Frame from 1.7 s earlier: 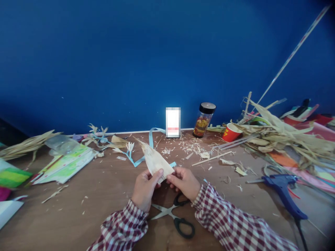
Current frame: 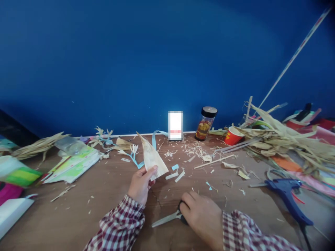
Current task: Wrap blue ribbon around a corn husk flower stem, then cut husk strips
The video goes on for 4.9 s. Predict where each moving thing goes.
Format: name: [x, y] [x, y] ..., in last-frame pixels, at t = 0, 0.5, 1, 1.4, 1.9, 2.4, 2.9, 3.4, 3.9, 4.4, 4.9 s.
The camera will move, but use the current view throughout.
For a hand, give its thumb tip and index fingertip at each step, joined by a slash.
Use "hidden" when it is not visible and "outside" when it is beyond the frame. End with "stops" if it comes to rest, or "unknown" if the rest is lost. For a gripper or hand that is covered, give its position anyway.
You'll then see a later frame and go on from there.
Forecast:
pale corn husk piece: [153, 159] [156, 162] [168, 175] [173, 181] stops
black-handled scissors: [176, 215] [195, 206] [203, 194] [197, 192] [196, 193] [196, 194] [196, 193] [196, 193] [195, 192] [195, 191] [193, 190]
left hand: [158, 166]/[157, 167] [160, 169]/[158, 170] [170, 181]/[170, 184] [173, 188]/[171, 193] [173, 189]/[171, 194] [173, 189]/[170, 195] [173, 190]/[170, 196] [173, 189]/[170, 195] stops
right hand: [184, 211]/[184, 211] [206, 211]/[190, 206] [203, 210]/[194, 196] [199, 209]/[190, 197] [199, 208]/[191, 197] [199, 210]/[190, 198] [198, 210]/[190, 197] [198, 208]/[190, 197] [197, 207]/[191, 197] [198, 209]/[190, 196] [195, 205]/[187, 194]

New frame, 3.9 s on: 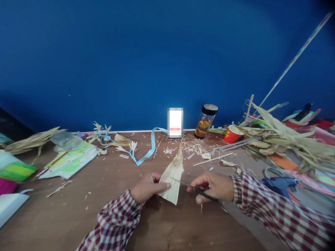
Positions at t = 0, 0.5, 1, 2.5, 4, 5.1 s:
pale corn husk piece: [172, 180] [171, 179] [171, 180] [169, 188] [168, 190] [170, 183]
black-handled scissors: [195, 189] [194, 188] [193, 187] [189, 186] [184, 184] [181, 175]
left hand: [173, 185]/[171, 191] [171, 184]/[169, 190] [171, 184]/[170, 190] [172, 184]/[172, 187] [172, 188]/[172, 192] [172, 177]/[172, 180]
right hand: [196, 203]/[190, 194] [197, 206]/[189, 192] [194, 202]/[186, 191] [192, 200]/[183, 192] [183, 195]/[177, 192] [173, 180]/[174, 169]

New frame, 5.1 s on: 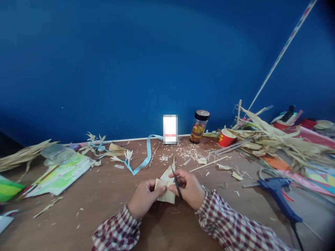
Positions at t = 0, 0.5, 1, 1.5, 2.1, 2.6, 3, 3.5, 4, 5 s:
pale corn husk piece: [166, 192] [166, 192] [165, 193] [160, 191] [160, 194] [163, 192] [166, 196] [168, 199] [169, 186] [161, 183]
black-handled scissors: [177, 183] [180, 179] [180, 181] [187, 189] [193, 201] [196, 200] [189, 182] [177, 183] [181, 171] [177, 182]
left hand: [167, 186]/[168, 189] [168, 187]/[168, 189] [167, 188]/[166, 190] [162, 187]/[163, 189] [163, 189]/[163, 190] [165, 187]/[165, 188] [170, 192]/[170, 195] [172, 194]/[170, 200] [168, 183]/[169, 190] [166, 180]/[165, 179]
right hand: [169, 189]/[170, 177] [172, 189]/[173, 178] [174, 189]/[173, 180] [188, 200]/[180, 196] [199, 217]/[187, 211] [204, 222]/[191, 207] [182, 191]/[178, 176] [172, 191]/[170, 180] [173, 183]/[175, 172] [169, 188]/[170, 176]

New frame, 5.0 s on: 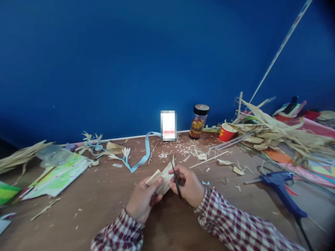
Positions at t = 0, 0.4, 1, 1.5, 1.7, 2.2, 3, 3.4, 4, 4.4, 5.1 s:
pale corn husk piece: [160, 181] [158, 180] [144, 175] [148, 177] [148, 177] [149, 177] [150, 177] [149, 176] [150, 176] [153, 180] [154, 180]
black-handled scissors: [176, 179] [176, 179] [172, 191] stops
left hand: [165, 178]/[164, 176] [162, 177]/[161, 175] [149, 170]/[148, 167] [152, 172]/[152, 169] [153, 173]/[153, 169] [153, 172]/[152, 169] [153, 173]/[152, 170] [153, 173]/[152, 171] [153, 173]/[152, 171] [158, 175]/[157, 175] [158, 177]/[159, 175]
right hand: [168, 186]/[170, 174] [168, 188]/[169, 176] [172, 207]/[168, 198] [171, 207]/[168, 199] [170, 204]/[168, 198] [170, 205]/[168, 197] [170, 205]/[168, 197] [169, 203]/[168, 197] stops

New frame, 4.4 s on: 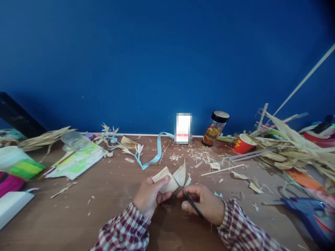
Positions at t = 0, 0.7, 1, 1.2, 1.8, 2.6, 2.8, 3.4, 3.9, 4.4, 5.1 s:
pale corn husk piece: [165, 181] [166, 181] [166, 181] [166, 181] [168, 183] [167, 181] [171, 185] [171, 187] [172, 187] [159, 170] [167, 164]
black-handled scissors: [186, 195] [186, 195] [186, 195] [186, 195] [186, 193] [186, 196] [187, 195] [187, 195] [187, 195] [210, 174] [213, 168]
left hand: [171, 177]/[169, 176] [171, 178]/[171, 177] [171, 178]/[171, 177] [172, 178]/[170, 177] [175, 180]/[175, 179] [172, 179]/[172, 178] [176, 182]/[177, 180] [177, 184]/[178, 182] [177, 184]/[177, 182] [161, 169]/[161, 164] [166, 165]/[166, 161]
right hand: [182, 208]/[178, 199] [181, 206]/[179, 199] [181, 209]/[179, 201] [180, 208]/[179, 201] [183, 204]/[180, 200] [183, 206]/[179, 201] [184, 205]/[178, 201] [183, 207]/[179, 202] [182, 205]/[180, 202] [208, 180]/[210, 168] [213, 173]/[214, 170]

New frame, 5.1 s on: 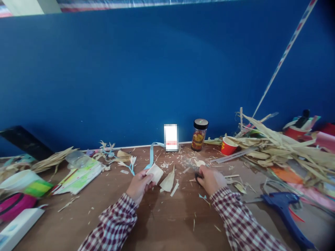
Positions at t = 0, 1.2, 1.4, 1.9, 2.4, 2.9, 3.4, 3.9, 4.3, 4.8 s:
pale corn husk piece: [155, 174] [165, 168] [164, 168] [165, 168] [164, 168] [164, 168] [167, 181] [168, 188] stops
black-handled scissors: [197, 173] [194, 165] [193, 165] [190, 169] [190, 170] [191, 170] stops
left hand: [154, 175]/[154, 170] [159, 164]/[163, 161] [155, 167]/[160, 167] [160, 166]/[161, 166] unknown
right hand: [198, 177]/[200, 175] [195, 169]/[197, 168] [195, 171]/[196, 168] [194, 173]/[194, 169] [194, 175]/[195, 171] [196, 177]/[196, 172] [192, 169]/[190, 171] [171, 190]/[169, 189] [169, 191]/[171, 194] [170, 191]/[170, 194]

